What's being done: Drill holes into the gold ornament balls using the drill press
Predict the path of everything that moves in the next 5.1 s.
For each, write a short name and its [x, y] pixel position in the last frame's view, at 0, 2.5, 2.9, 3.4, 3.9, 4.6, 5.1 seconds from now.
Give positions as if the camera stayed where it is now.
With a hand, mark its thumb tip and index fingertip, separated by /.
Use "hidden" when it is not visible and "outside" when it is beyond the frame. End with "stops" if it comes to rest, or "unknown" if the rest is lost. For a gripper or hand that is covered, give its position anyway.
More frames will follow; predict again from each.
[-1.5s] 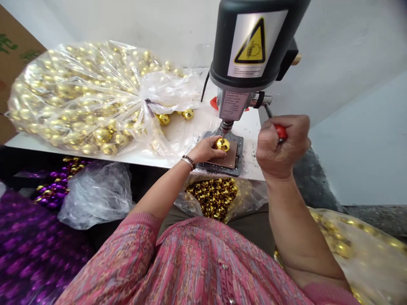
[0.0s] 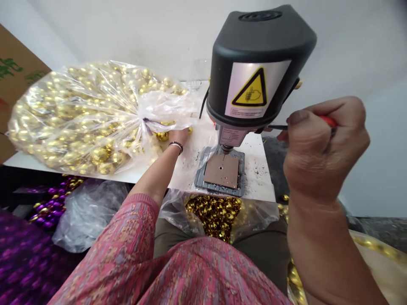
drill press feed lever with red knob: [318, 125] [312, 136] [312, 133] [330, 96] [331, 78] [330, 77] [311, 87]
gold ornament ball: [188, 130] hidden [188, 162] [202, 170] [212, 169] [218, 161] [220, 160]
left hand: [188, 127]/[187, 125] [176, 145]/[173, 142] [187, 166]/[194, 153] [199, 166]/[204, 167] [210, 177]/[214, 159] [220, 166]/[218, 156] [223, 165]/[221, 157]
right hand: [296, 111]/[292, 122] [288, 125]/[286, 130] [293, 121]/[289, 130] [307, 78]/[321, 100] [305, 61]/[318, 84] [310, 57]/[329, 80] unknown

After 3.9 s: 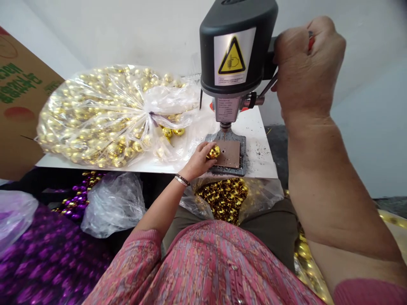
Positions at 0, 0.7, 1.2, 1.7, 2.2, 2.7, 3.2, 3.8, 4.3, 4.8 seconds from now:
drill press feed lever with red knob: [308, 44] [306, 43] [292, 55] [280, 65] [292, 94] [281, 117] [277, 126] [285, 116] [299, 81] [301, 87]
gold ornament ball: [214, 152] [219, 144] [220, 142] [224, 146] [225, 146] [225, 146] [225, 146] [225, 146] [226, 167] hidden
gold ornament ball: [180, 131] [180, 131] [180, 131] [180, 131] [180, 131] [180, 131] [180, 131] [180, 131] [180, 131] [190, 136]
left hand: [214, 161]/[216, 144] [222, 149]/[220, 141] [225, 148]/[222, 142] [227, 154]/[223, 138] [227, 155]/[224, 139] [228, 155]/[226, 140] [227, 155]/[226, 139] [228, 155]/[226, 140] [227, 180]/[230, 159] unknown
right hand: [285, 32]/[295, 50] [288, 27]/[304, 45] unknown

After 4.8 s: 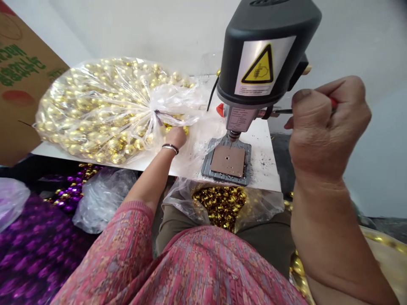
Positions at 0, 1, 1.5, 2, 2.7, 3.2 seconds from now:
drill press feed lever with red knob: [328, 104] hidden hidden [306, 86] [295, 142] [288, 149]
gold ornament ball: [194, 137] [219, 151] [224, 150] [229, 153] stops

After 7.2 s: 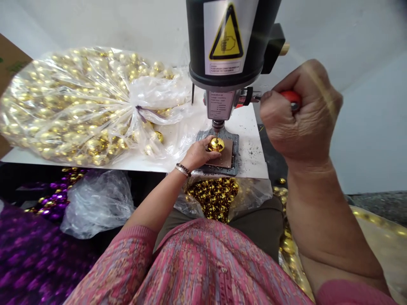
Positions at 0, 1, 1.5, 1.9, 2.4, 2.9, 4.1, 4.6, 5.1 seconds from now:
drill press feed lever with red knob: [290, 100] [269, 131] [264, 139] [285, 91] [278, 94] [280, 94] [301, 78] [306, 59] [312, 37]
gold ornament ball: [216, 146] [217, 146] [215, 145] [208, 160] hidden hidden hidden hidden hidden
left hand: [220, 155]/[216, 138] [219, 155]/[217, 139] [219, 155]/[217, 137] [215, 168]/[214, 151] [178, 149]/[183, 142] [160, 143]/[158, 133] [213, 145]/[209, 138] [216, 147]/[212, 139] [220, 151]/[219, 142]
right hand: [268, 97]/[280, 105] [255, 125]/[253, 125] [253, 132]/[252, 130] [285, 64]/[284, 85] [284, 74]/[284, 91] [280, 73]/[278, 93] [268, 63]/[294, 81] unknown

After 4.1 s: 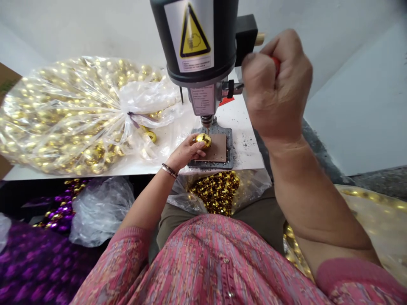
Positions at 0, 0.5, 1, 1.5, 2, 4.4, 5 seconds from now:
drill press feed lever with red knob: [273, 66] [275, 48] [277, 27] [257, 111] [253, 124] [271, 74] [272, 71]
gold ornament ball: [203, 141] [205, 140] [210, 141] [211, 141] [211, 141] hidden hidden
left hand: [206, 142]/[203, 136] [210, 143]/[206, 136] [214, 147]/[212, 138] [215, 147]/[211, 136] [214, 147]/[212, 137] [173, 130]/[172, 131] [197, 147]/[196, 139]

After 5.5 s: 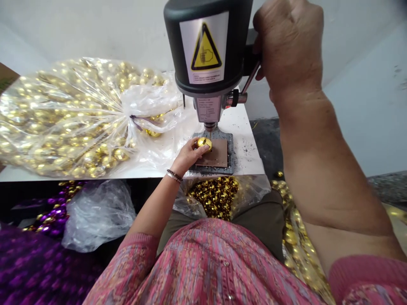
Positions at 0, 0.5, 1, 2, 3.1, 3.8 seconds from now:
drill press feed lever with red knob: [276, 86] [274, 89] [272, 92] [262, 121] [267, 87] [281, 78]
gold ornament ball: [204, 144] [212, 145] [212, 146] [212, 145] [211, 150] [206, 173]
left hand: [209, 145]/[205, 140] [215, 152]/[209, 137] [215, 154]/[212, 141] [216, 153]/[213, 143] [215, 159]/[213, 145] [202, 168]/[208, 175]

